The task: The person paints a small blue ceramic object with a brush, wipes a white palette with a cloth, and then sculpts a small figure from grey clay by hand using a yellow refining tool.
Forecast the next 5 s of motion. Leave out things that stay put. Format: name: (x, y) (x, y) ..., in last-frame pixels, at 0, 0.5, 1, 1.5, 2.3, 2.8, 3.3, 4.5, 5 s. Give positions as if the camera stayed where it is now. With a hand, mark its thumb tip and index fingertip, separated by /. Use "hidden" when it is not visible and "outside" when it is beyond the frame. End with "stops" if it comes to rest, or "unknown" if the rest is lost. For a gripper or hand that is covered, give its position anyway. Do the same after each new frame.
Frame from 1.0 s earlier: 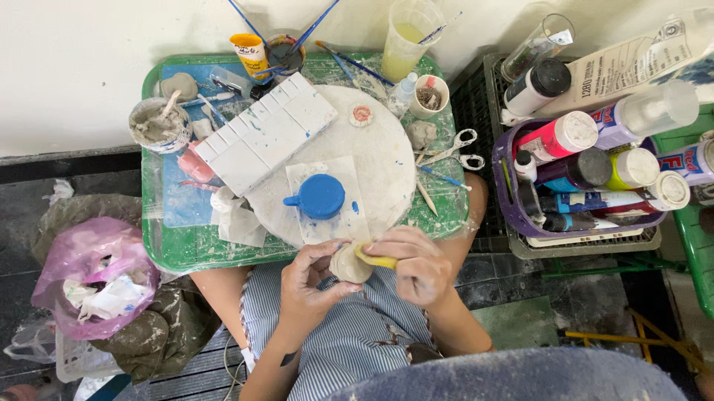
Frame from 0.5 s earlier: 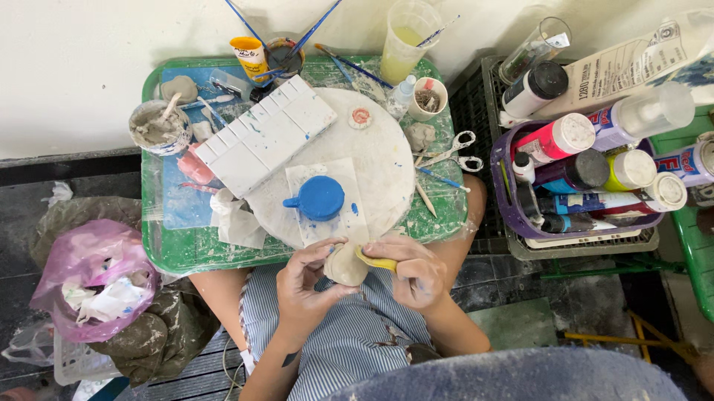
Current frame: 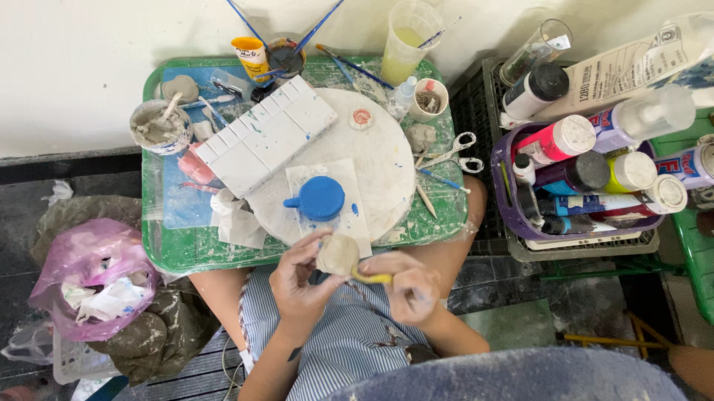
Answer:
small grey clay figure: (337, 254) (338, 255) (334, 254) (334, 251) (327, 245) (328, 245) (350, 264) (347, 263) (349, 269)
yellow refining tool: (371, 277) (374, 278) (380, 271) (373, 268) (358, 260) (356, 279) (383, 248) (375, 289) (375, 264)
left hand: (349, 277)/(321, 246) (350, 273)/(318, 251) (348, 271)/(314, 246) (348, 273)/(317, 240) (335, 268)/(313, 240) (340, 265)/(307, 241) (341, 270)/(332, 266) (336, 271)/(331, 269) (340, 280)/(335, 280)
right hand: (388, 268)/(399, 280) (389, 270)/(402, 281) (391, 267)/(406, 280) (382, 282)/(398, 282) (369, 264)/(378, 275) (374, 268)/(385, 278) (396, 246)/(407, 254) (389, 291)/(402, 298) (396, 265)/(399, 280)

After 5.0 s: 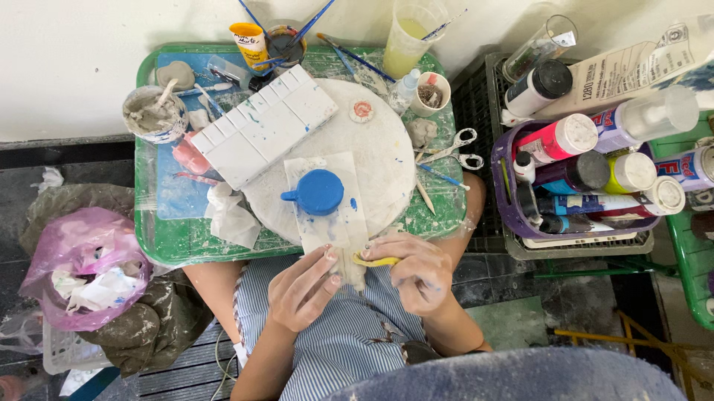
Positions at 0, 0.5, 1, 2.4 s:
small grey clay figure: (349, 265) (346, 264) (345, 255) (330, 249)
yellow refining tool: (376, 261) (379, 276) (391, 264) (393, 245)
left hand: (340, 275)/(335, 276) (349, 269)/(329, 263) (354, 266)/(325, 253) (341, 273)/(315, 239)
right hand: (397, 262)/(400, 277) (386, 275)/(394, 284) (391, 270)/(400, 279) (397, 250)/(398, 264)

